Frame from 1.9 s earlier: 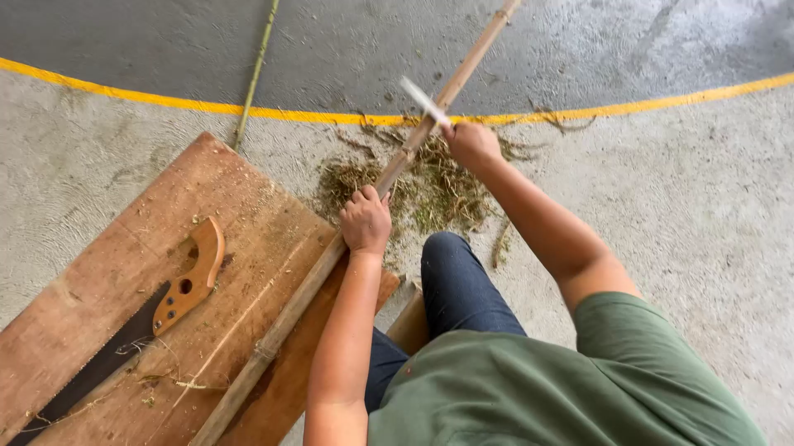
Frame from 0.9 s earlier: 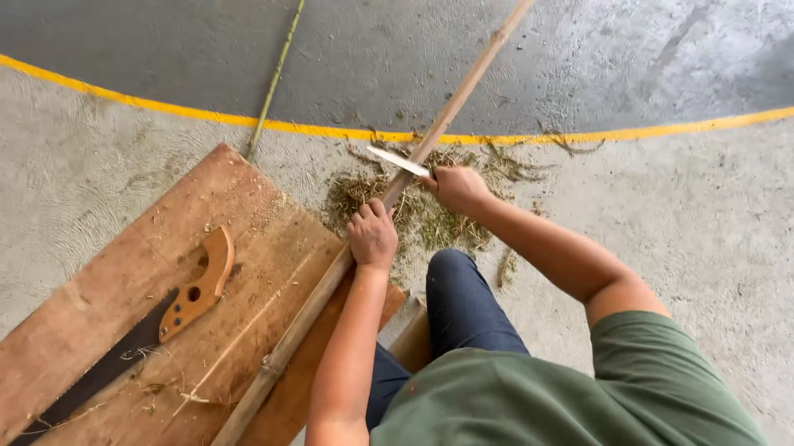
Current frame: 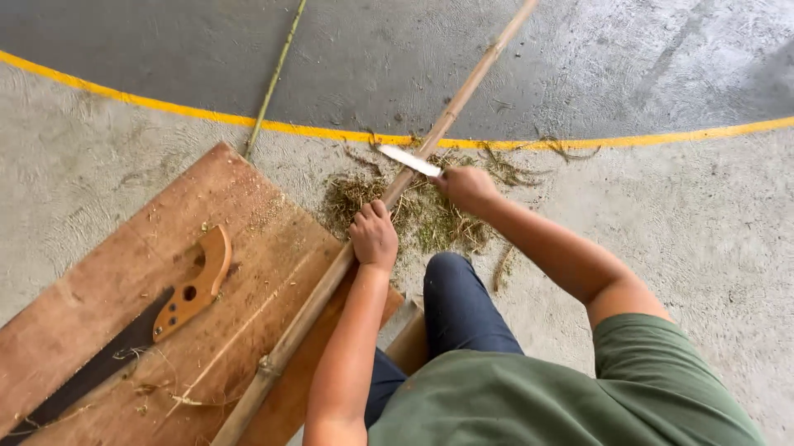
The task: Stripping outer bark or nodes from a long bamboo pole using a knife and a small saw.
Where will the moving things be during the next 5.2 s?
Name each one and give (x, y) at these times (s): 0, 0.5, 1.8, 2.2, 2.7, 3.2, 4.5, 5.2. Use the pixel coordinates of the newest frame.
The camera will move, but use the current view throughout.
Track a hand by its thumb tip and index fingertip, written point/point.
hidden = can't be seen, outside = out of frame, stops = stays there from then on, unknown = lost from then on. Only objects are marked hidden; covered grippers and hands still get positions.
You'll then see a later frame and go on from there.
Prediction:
knife with a black handle: (421, 166) (412, 170) (414, 169) (439, 134) (470, 128) (435, 149) (401, 185) (425, 155)
left hand: (385, 210)/(376, 213) (390, 208)/(380, 208) (393, 206)/(381, 210) (396, 203)/(380, 202) (381, 192)/(370, 219) (392, 201)/(372, 220) stops
right hand: (434, 178)/(450, 189) (420, 182)/(441, 187) (431, 176)/(447, 185) (444, 167)/(456, 171) (478, 154)/(483, 163) (441, 169)/(451, 183) (409, 205)/(426, 211) (432, 187)/(441, 194)

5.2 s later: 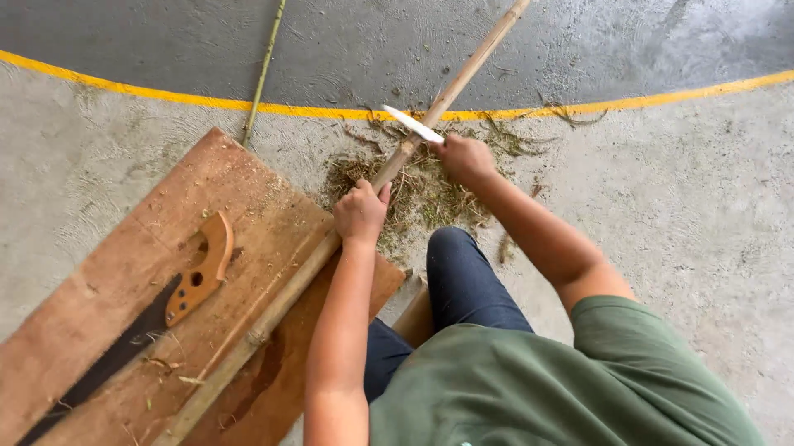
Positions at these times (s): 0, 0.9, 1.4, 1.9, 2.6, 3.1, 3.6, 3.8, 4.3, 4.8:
knife with a black handle: (422, 130) (409, 152) (410, 134) (386, 169) (412, 145) (424, 111) (425, 139) (424, 127) (405, 138) (422, 123)
right hand: (429, 164)/(439, 170) (415, 166)/(435, 178) (422, 145)/(442, 156) (407, 175)/(423, 178) (434, 147)/(445, 157) (427, 145)/(432, 155) (433, 156)/(450, 168) (437, 144)/(445, 158) (422, 154)/(434, 162) (431, 141)/(437, 157)

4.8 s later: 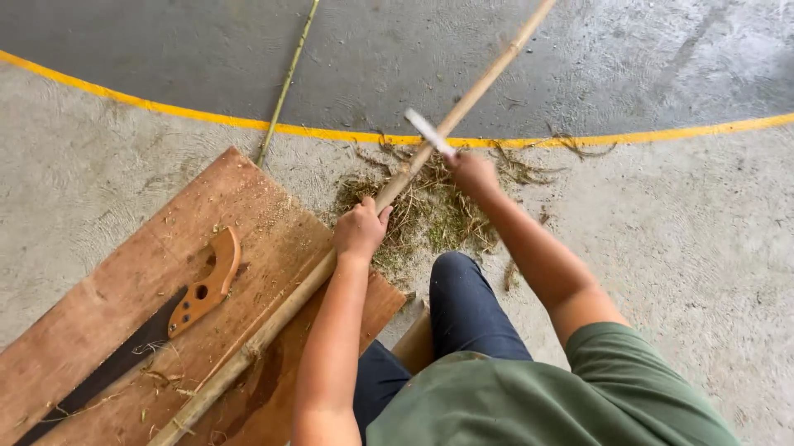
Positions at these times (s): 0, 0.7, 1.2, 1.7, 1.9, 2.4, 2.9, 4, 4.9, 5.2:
knife with a black handle: (435, 139) (447, 116) (412, 153) (466, 116) (417, 167) (453, 123) (424, 153) (424, 150) (420, 151) (436, 137)
right hand: (444, 157)/(451, 172) (453, 152)/(458, 151) (431, 158)/(441, 166) (464, 144)/(472, 165) (427, 180)/(442, 188) (457, 145)/(457, 160) (440, 171)/(445, 175) (440, 168)/(448, 170) (433, 167)/(446, 173) (455, 151)/(456, 168)

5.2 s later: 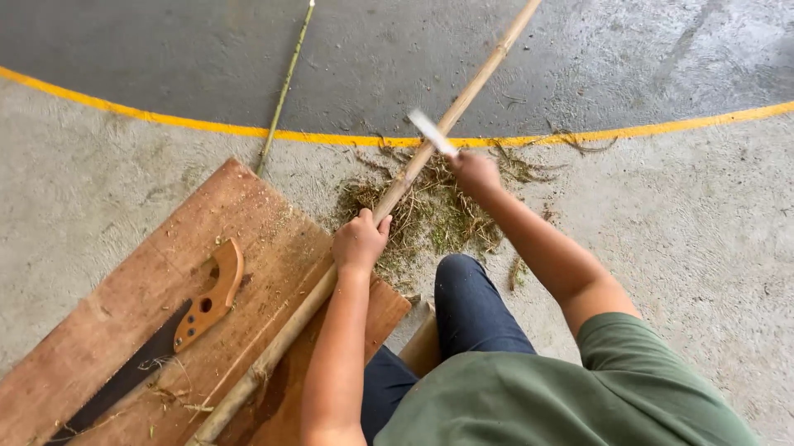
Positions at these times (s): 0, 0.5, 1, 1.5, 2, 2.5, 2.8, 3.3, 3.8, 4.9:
knife with a black handle: (438, 140) (425, 145) (474, 109) (427, 157) (424, 164) (452, 111) (453, 105) (414, 155) (404, 168) (416, 134)
left hand: (387, 215)/(369, 227) (384, 215)/(367, 226) (388, 220)/(370, 230) (388, 217)/(369, 231) (373, 223)/(369, 205) (361, 232)/(368, 198) (363, 229)/(369, 194) (371, 232)/(377, 197) (380, 222)/(364, 242) (362, 228)/(358, 234)
right hand: (457, 154)/(457, 171) (444, 156)/(446, 168) (468, 133)/(475, 148) (442, 172)/(450, 179) (437, 177)/(449, 183) (453, 134)/(467, 154) (465, 148)/(477, 149) (426, 163)/(450, 171) (428, 175)/(436, 185) (429, 146)/(442, 148)

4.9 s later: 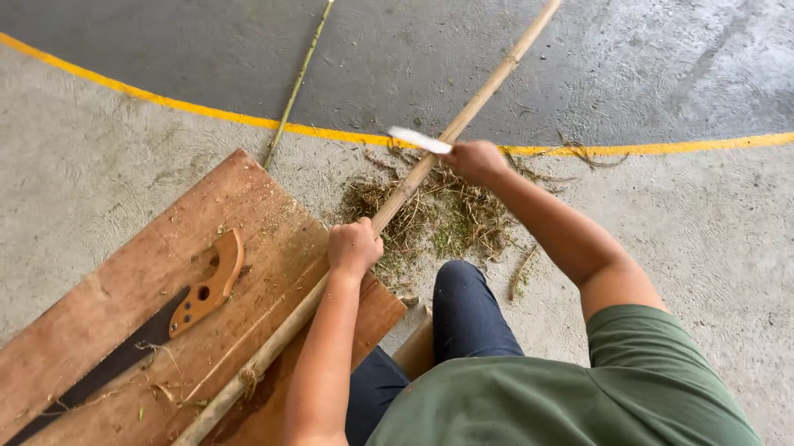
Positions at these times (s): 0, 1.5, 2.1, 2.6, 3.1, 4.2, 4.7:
long tan bamboo pole: (378, 222) (386, 221) (387, 219) (384, 218) (384, 212) (382, 233) (354, 235)
knife with a black handle: (429, 144) (468, 131) (419, 194) (423, 181) (421, 165) (420, 201) (410, 187)
left hand: (373, 234)/(368, 239) (383, 232)/(376, 229) (386, 232)/(377, 232) (384, 230)/(376, 232) (381, 221)/(376, 228) (377, 251)/(374, 248) (385, 227)/(370, 197)
right hand: (442, 156)/(454, 158) (479, 160)/(481, 164) (433, 205)/(447, 205) (440, 197)/(438, 199) (438, 176)/(448, 191) (435, 212)/(443, 216) (420, 211)/(427, 213)

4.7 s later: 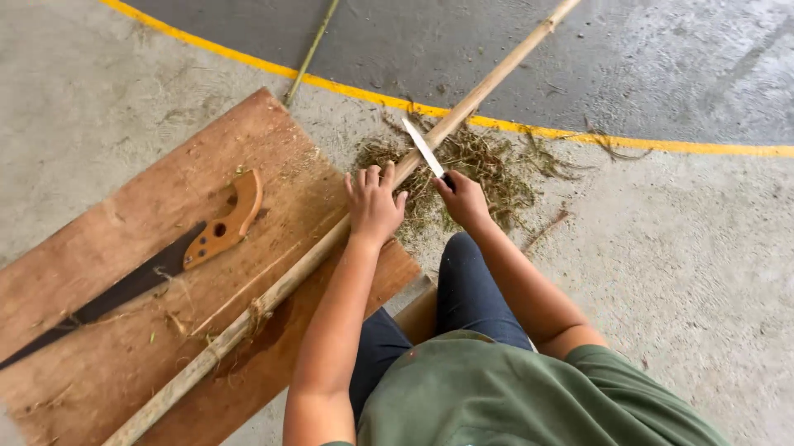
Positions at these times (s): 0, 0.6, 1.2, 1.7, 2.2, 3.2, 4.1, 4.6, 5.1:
long tan bamboo pole: (370, 196) (346, 220) (347, 219) (349, 222) (346, 217) (340, 221) (332, 203) (339, 202) (340, 210)
knife with a black handle: (429, 156) (455, 150) (409, 153) (407, 181) (437, 124) (440, 103) (446, 113) (429, 123) (375, 187)
left hand: (402, 191)/(390, 160) (356, 224)/(339, 215) (354, 224)/(338, 215) (357, 223)/(343, 213) (357, 229)/(342, 221) (348, 231)/(332, 224) (331, 205)/(316, 210) (346, 208)/(328, 204) (347, 210)/(327, 212)
right hand: (436, 181)/(442, 184) (463, 171)/(466, 174) (422, 188)/(426, 190) (430, 197)/(440, 202) (452, 150)/(460, 159) (450, 133)/(459, 143) (457, 140)/(463, 152) (436, 151)/(440, 166) (406, 187)/(420, 193)

